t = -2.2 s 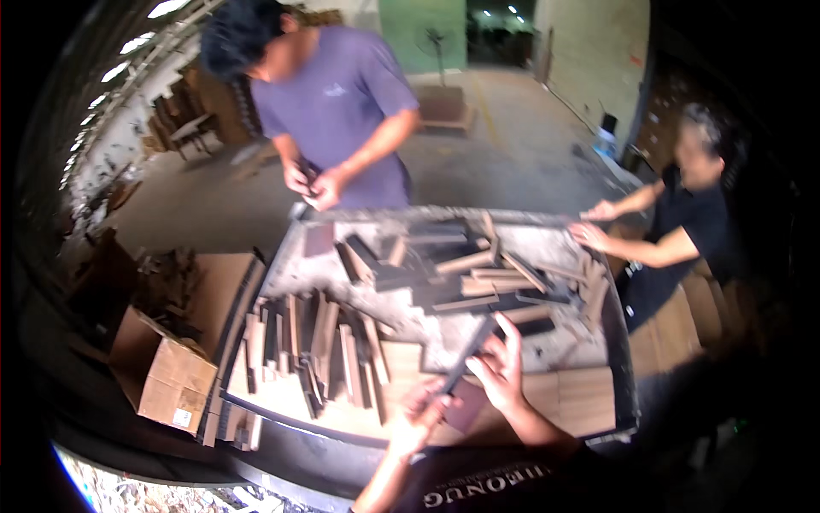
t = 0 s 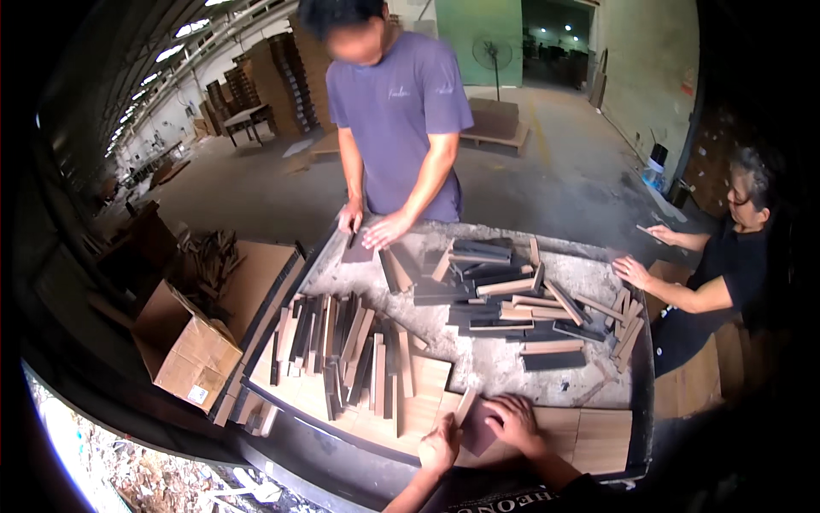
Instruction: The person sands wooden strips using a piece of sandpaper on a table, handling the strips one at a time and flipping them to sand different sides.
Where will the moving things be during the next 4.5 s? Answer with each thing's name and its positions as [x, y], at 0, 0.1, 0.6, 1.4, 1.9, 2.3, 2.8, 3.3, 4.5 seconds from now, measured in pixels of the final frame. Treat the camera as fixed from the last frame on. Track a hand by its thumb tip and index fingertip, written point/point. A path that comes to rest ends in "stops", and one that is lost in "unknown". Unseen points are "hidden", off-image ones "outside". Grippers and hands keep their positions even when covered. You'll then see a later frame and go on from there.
wooden strip with black side: [463, 410] [463, 411] [465, 415] [465, 406] [363, 296] [342, 265] [338, 282] [420, 352] [463, 417]
left hand: [459, 430]/[449, 418] [459, 434]/[451, 418] [469, 434]/[456, 411] [468, 425]/[453, 406] [365, 300]/[358, 300] [343, 273]/[338, 275] [346, 283]/[345, 291] [418, 369]/[412, 356] [457, 435]/[451, 417]

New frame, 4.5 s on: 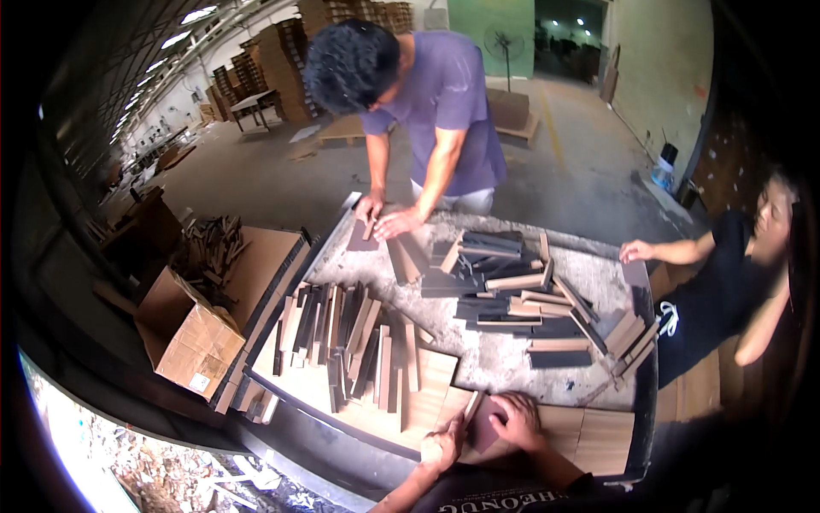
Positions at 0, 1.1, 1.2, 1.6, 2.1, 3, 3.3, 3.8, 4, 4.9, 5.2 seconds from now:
wooden strip with black side: [469, 413] [471, 374] [467, 378] [464, 374] [469, 382] [461, 414] [454, 377] [457, 408] [461, 380] [427, 436] [420, 424]
left hand: [462, 431]/[456, 412] [466, 394]/[467, 371] [466, 397]/[464, 374] [463, 395]/[464, 370] [464, 399]/[468, 377] [461, 425]/[461, 401] [460, 389]/[464, 365] [456, 413]/[463, 390] [460, 393]/[461, 368] [374, 449]/[401, 446] [418, 416]/[429, 418]

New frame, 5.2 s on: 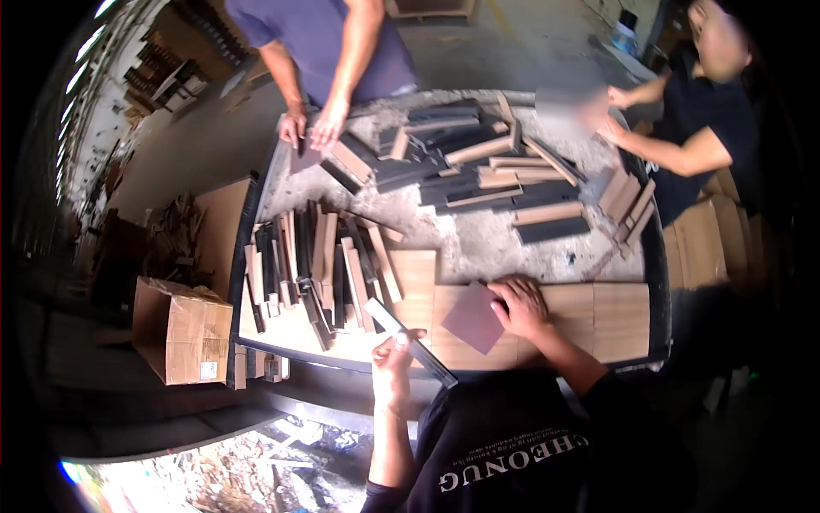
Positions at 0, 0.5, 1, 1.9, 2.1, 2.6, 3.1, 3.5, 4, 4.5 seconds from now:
wooden strip with black side: [410, 341] [452, 332] [447, 317] [436, 278] [446, 339] [434, 319] [457, 344] [444, 338] [460, 330] [457, 320]
left hand: [404, 333]/[419, 330] [450, 341]/[447, 315] [455, 313]/[440, 279] [443, 289]/[431, 252] [452, 332]/[441, 296] [431, 301]/[421, 279] [443, 330]/[464, 318] [434, 322]/[450, 310] [462, 333]/[461, 301] [456, 316]/[456, 287]
right hand: [495, 304]/[493, 287] [489, 309]/[488, 289] [485, 310]/[484, 293] [484, 310]/[480, 292] [478, 312]/[474, 290] [481, 311]/[478, 289] [493, 312]/[485, 290] [484, 311]/[480, 289] [481, 315]/[478, 296] [477, 318]/[475, 297]

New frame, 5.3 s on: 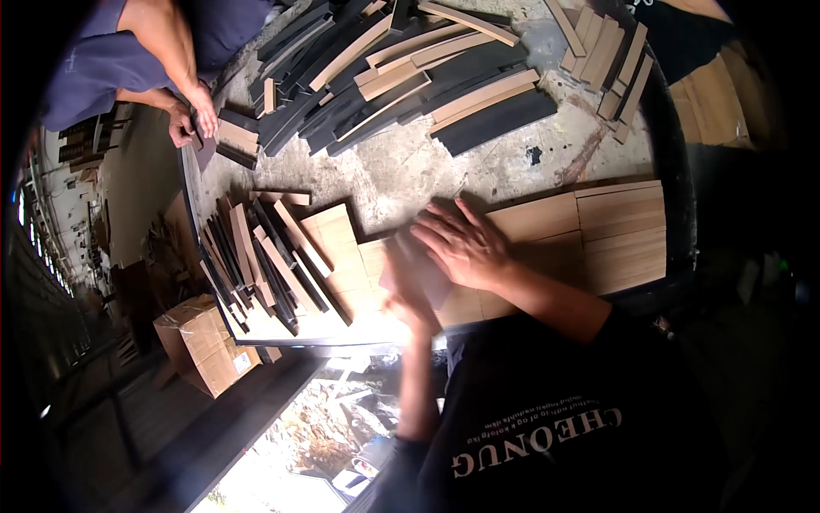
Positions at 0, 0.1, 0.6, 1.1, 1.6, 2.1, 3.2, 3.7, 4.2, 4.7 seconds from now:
wooden strip with black side: [407, 280] [411, 277] [345, 299] [370, 332] [397, 249] [375, 221] [374, 260] [376, 237] [427, 275] [405, 276]
left hand: [401, 262]/[379, 240] [413, 260]/[391, 237] [336, 295]/[347, 312] [358, 320]/[369, 338] [401, 240]/[383, 213] [398, 215]/[374, 189] [394, 281]/[400, 253] [387, 255]/[385, 244] [434, 289]/[414, 270] [411, 284]/[388, 253]
right hand: [428, 255]/[417, 228] [430, 253]/[419, 227] [432, 247]/[419, 222] [434, 247]/[420, 222] [430, 248]/[419, 224] [425, 248]/[417, 225] [436, 237]/[424, 217] [429, 236]/[414, 213] [439, 252]/[424, 226] [436, 256]/[426, 227]

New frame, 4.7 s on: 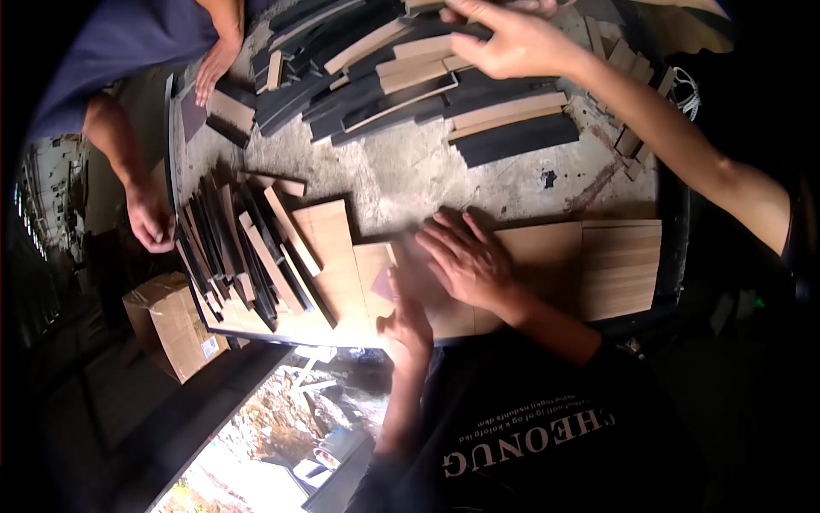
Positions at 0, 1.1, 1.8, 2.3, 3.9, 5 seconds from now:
wooden strip with black side: [397, 282] [402, 220] [380, 215] [349, 284] [277, 245] [283, 230]
maroon sandpaper piece: [410, 272] [427, 234] [421, 252] [421, 259] [410, 277] [409, 273]
left hand: [402, 289]/[383, 257] [410, 230]/[383, 199] [395, 213]/[363, 186] [353, 314]/[357, 283] [299, 223]/[265, 212] [349, 275]/[335, 260]
right hand: [431, 264]/[424, 234] [430, 233]/[418, 210] [429, 235]/[421, 213] [433, 243]/[421, 216] [424, 264]/[417, 235] [422, 257]/[416, 233]

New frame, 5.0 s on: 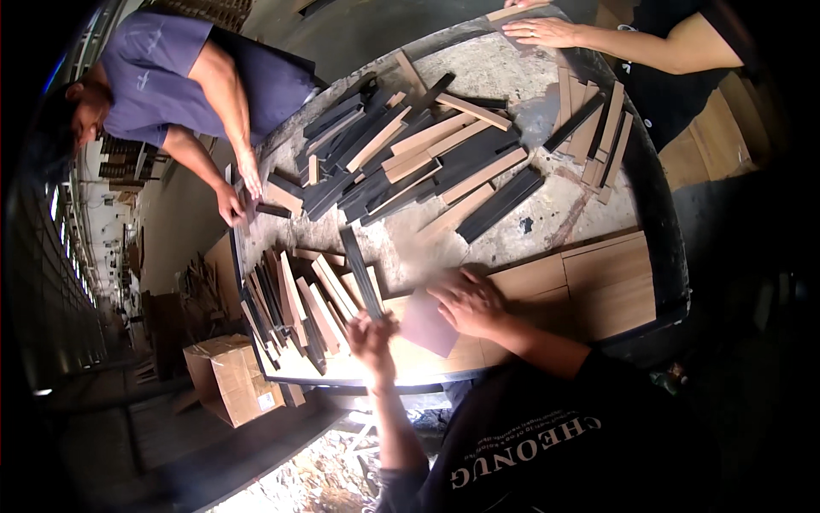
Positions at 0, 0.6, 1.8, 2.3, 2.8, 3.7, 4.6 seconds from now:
wooden strip with black side: [361, 276] [420, 321] [415, 313] [415, 294] [412, 291] [309, 366] [414, 339]
left hand: [379, 320]/[368, 310] [434, 339]/[417, 326] [429, 318]/[404, 302] [433, 306]/[408, 288] [426, 302]/[405, 283] [306, 388]/[307, 350] [423, 331]/[395, 315]

